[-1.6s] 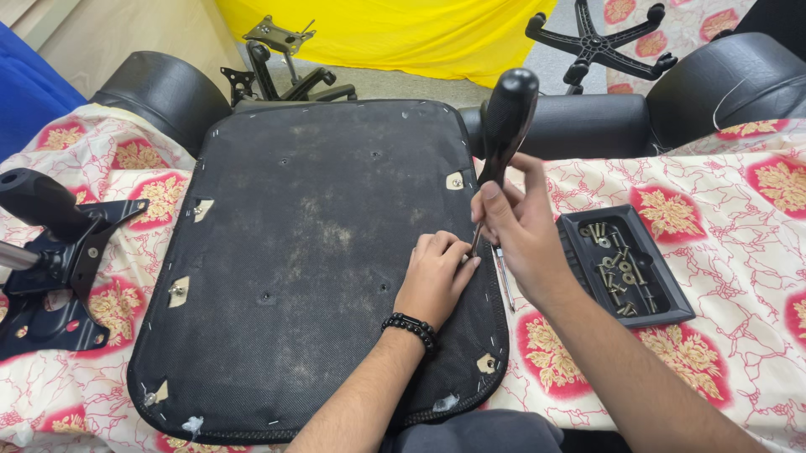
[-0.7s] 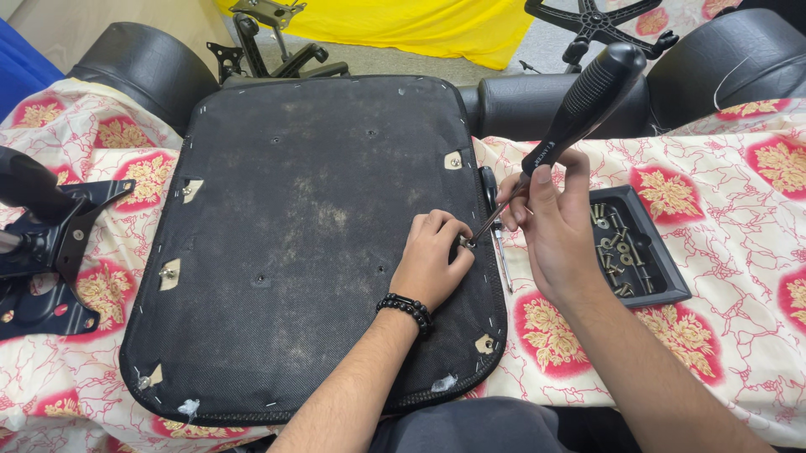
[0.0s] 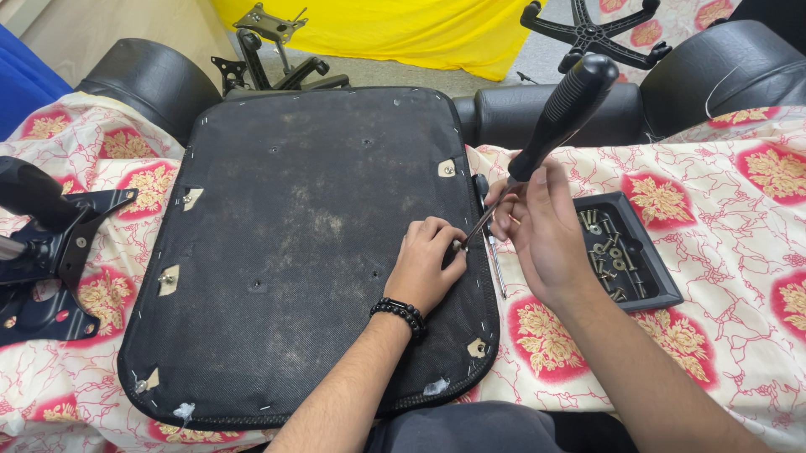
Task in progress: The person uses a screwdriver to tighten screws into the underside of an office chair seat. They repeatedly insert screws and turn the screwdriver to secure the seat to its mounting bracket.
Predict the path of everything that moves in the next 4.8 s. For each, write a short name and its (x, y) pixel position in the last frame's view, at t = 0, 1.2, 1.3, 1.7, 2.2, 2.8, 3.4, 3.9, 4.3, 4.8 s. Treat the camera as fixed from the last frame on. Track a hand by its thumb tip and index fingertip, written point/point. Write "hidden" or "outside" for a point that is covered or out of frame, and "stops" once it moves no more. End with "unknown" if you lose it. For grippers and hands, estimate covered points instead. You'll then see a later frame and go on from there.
large black-handled screwdriver: (526, 162) (522, 165) (519, 166) (554, 177) (516, 227) (523, 201) stops
left hand: (463, 257)/(461, 241) (464, 257)/(470, 223) (464, 254)/(470, 223) (468, 255)/(472, 221) (468, 254)/(467, 240) (442, 240)/(451, 222) (439, 243)/(444, 225) stops
right hand: (544, 173)/(523, 166) (522, 168)/(517, 159) (526, 166)/(514, 158) (549, 173)/(548, 180) (514, 225)/(524, 211) (462, 243)/(475, 236) (467, 250)/(469, 241) (467, 260)/(465, 240) (475, 255)/(464, 243) (474, 254)/(464, 242)

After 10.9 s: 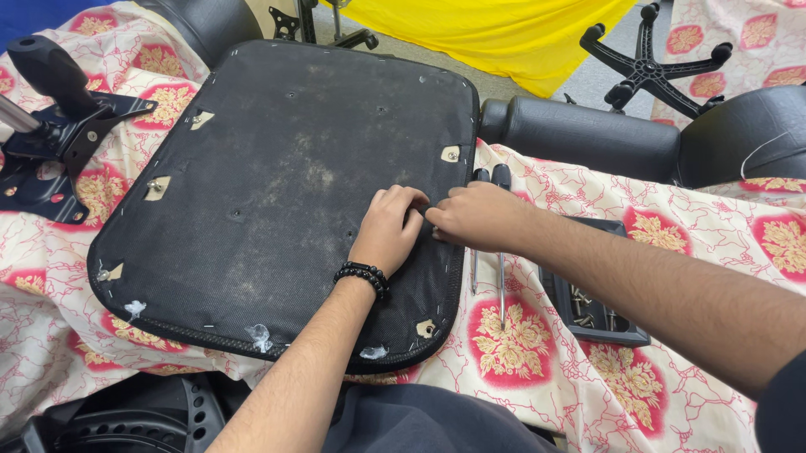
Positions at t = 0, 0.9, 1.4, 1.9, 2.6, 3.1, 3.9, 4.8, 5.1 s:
metal screw: hidden hidden hidden hidden (438, 227) (440, 226) hidden (439, 228) (467, 223)

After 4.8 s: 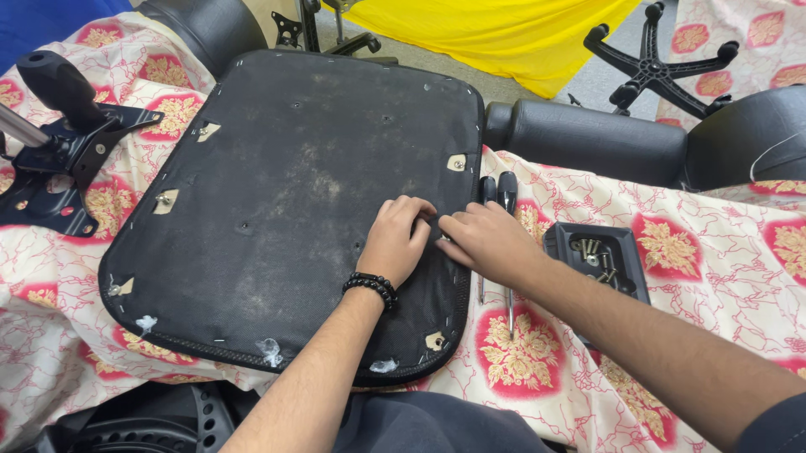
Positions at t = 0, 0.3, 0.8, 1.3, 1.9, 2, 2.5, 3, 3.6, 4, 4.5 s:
large black-handled screwdriver: (508, 205) (508, 205) (508, 205) (508, 205) (477, 217) (481, 216) (483, 121) (484, 81) (476, 58) (471, 54) (456, 29)
metal screw: (445, 238) (473, 232) (517, 223) (586, 259) hidden hidden hidden hidden hidden hidden hidden
left hand: (423, 220)/(430, 215) (426, 220)/(432, 214) (422, 220)/(429, 218) (440, 237)/(436, 213) (440, 238)/(437, 209) (439, 238)/(438, 210) (437, 221)/(442, 207) (451, 178)/(451, 156) (456, 166)/(458, 155) (457, 166)/(459, 155) (458, 156)/(457, 151)
right hand: (440, 249)/(451, 235) (458, 261)/(445, 239) (517, 226)/(518, 215) (590, 263)/(600, 254) (502, 267)/(517, 261) (510, 263)/(522, 258) (526, 173)/(533, 177) (529, 121)/(524, 126) (501, 113)/(496, 120) (491, 112)/(484, 116) (484, 75)/(496, 75)

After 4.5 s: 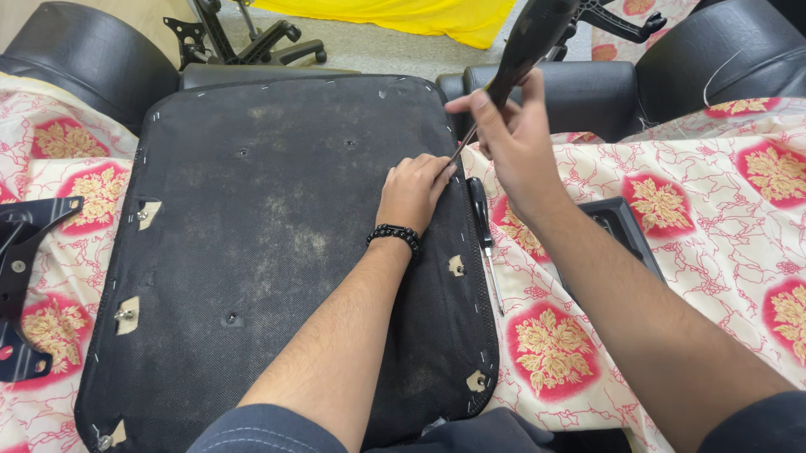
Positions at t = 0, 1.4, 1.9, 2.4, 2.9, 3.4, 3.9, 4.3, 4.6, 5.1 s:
large black-handled screwdriver: (497, 94) (513, 86) (502, 83) (504, 69) (507, 82) (492, 90) (498, 86) (486, 87) stops
right hand: (482, 91)/(490, 84) (494, 85)/(513, 64) (477, 91)/(487, 79) (484, 87)/(473, 75) (499, 87)/(498, 74) (492, 93)/(484, 83) (516, 83)/(502, 73) (508, 82)/(478, 72) (509, 83)/(488, 74) (511, 80)/(478, 76)

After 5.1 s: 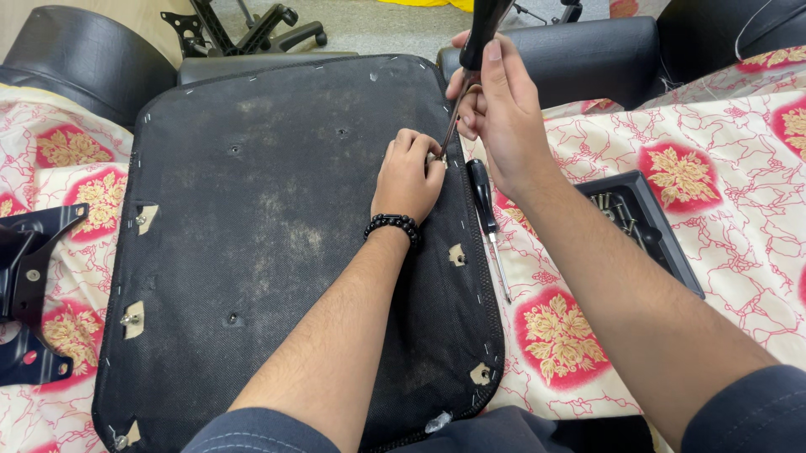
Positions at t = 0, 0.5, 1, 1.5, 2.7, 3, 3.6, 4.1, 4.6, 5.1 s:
large black-handled screwdriver: (472, 57) (476, 48) (463, 57) (459, 62) (464, 57) (469, 54) (455, 52) (463, 53) (466, 40) (474, 38)
metal screw: (435, 157) (436, 154) (440, 145) (441, 142) (447, 123) (448, 122) (445, 127) stops
left hand: (435, 160)/(436, 154) (450, 152)/(440, 147) (448, 145)/(443, 136) (449, 145)/(442, 122) (454, 128)/(444, 117) (455, 131)/(451, 115) (452, 134)/(441, 126) (453, 136)/(446, 128) (456, 134)/(441, 134) (455, 132)/(447, 125)
right hand: (496, 48)/(461, 47) (485, 53)/(475, 43) (475, 56)/(464, 44) (481, 48)/(452, 57) (487, 57)/(457, 55) (495, 48)/(456, 61) (473, 63)/(457, 55) (476, 59)/(462, 52) (488, 49)/(475, 38) (491, 42)/(465, 34)

